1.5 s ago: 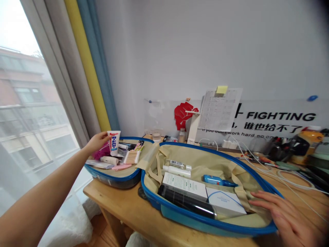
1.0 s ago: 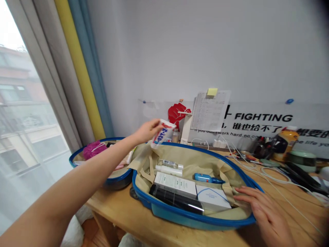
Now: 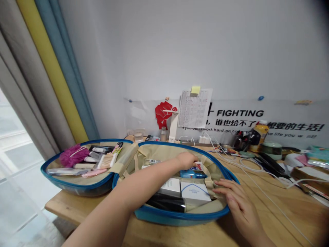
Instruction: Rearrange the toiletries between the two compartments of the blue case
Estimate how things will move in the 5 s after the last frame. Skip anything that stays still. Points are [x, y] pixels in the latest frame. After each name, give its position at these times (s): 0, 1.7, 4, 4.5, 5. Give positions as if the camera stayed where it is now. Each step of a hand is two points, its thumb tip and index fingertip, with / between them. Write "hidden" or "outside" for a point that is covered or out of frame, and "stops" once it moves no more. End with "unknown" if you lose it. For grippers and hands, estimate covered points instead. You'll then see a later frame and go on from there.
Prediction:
toothpaste tube: [196, 166] [185, 166] stops
pack of cotton swabs: [107, 161] [109, 159] [196, 193] stops
left hand: [197, 166]/[197, 164] [116, 156]/[104, 149] [114, 148]/[115, 144] [105, 161]/[102, 163] [149, 152]/[150, 147]

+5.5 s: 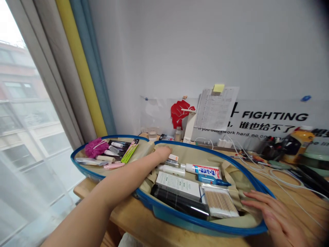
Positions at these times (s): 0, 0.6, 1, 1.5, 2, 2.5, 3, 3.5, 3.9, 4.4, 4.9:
slim green and pink packet: [130, 152] [130, 152] [130, 152] [130, 152] [133, 148] [165, 151] [179, 180] [179, 180] [181, 181] [177, 180] [177, 180]
left hand: [167, 157]/[169, 153] [159, 138]/[162, 136] [127, 146]/[127, 144] [131, 151]/[125, 155] [132, 154]/[129, 153] [159, 158]/[159, 154] [170, 183]/[174, 176] [173, 182]/[175, 176] [175, 183]/[177, 176] [134, 150]/[132, 150] [131, 157]/[127, 157]

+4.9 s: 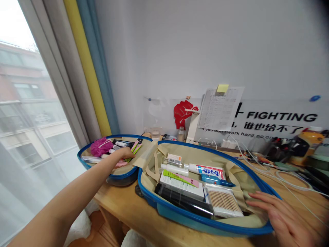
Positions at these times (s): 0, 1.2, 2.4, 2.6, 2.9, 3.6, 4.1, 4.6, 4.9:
slim green and pink packet: [135, 149] [184, 186] [179, 183] stops
slim green and pink packet: hidden [133, 150] [133, 150] [133, 150] [133, 149] [185, 179] [185, 189] [184, 188] [179, 188]
left hand: [135, 156]/[131, 157] [174, 187]/[177, 177] unknown

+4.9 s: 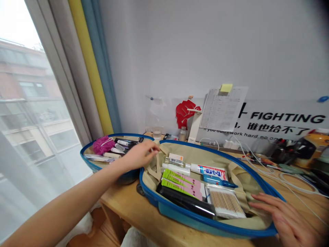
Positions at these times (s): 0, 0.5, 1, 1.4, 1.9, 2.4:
pink makeup sponge in wrapper: [122, 162] [122, 162] [119, 155] [140, 145] [191, 185] [182, 185]
left hand: [156, 152]/[157, 152] [122, 166]/[123, 157] [119, 152]/[120, 154] [138, 147]/[141, 143] [193, 186]/[189, 173] [178, 202]/[180, 171]

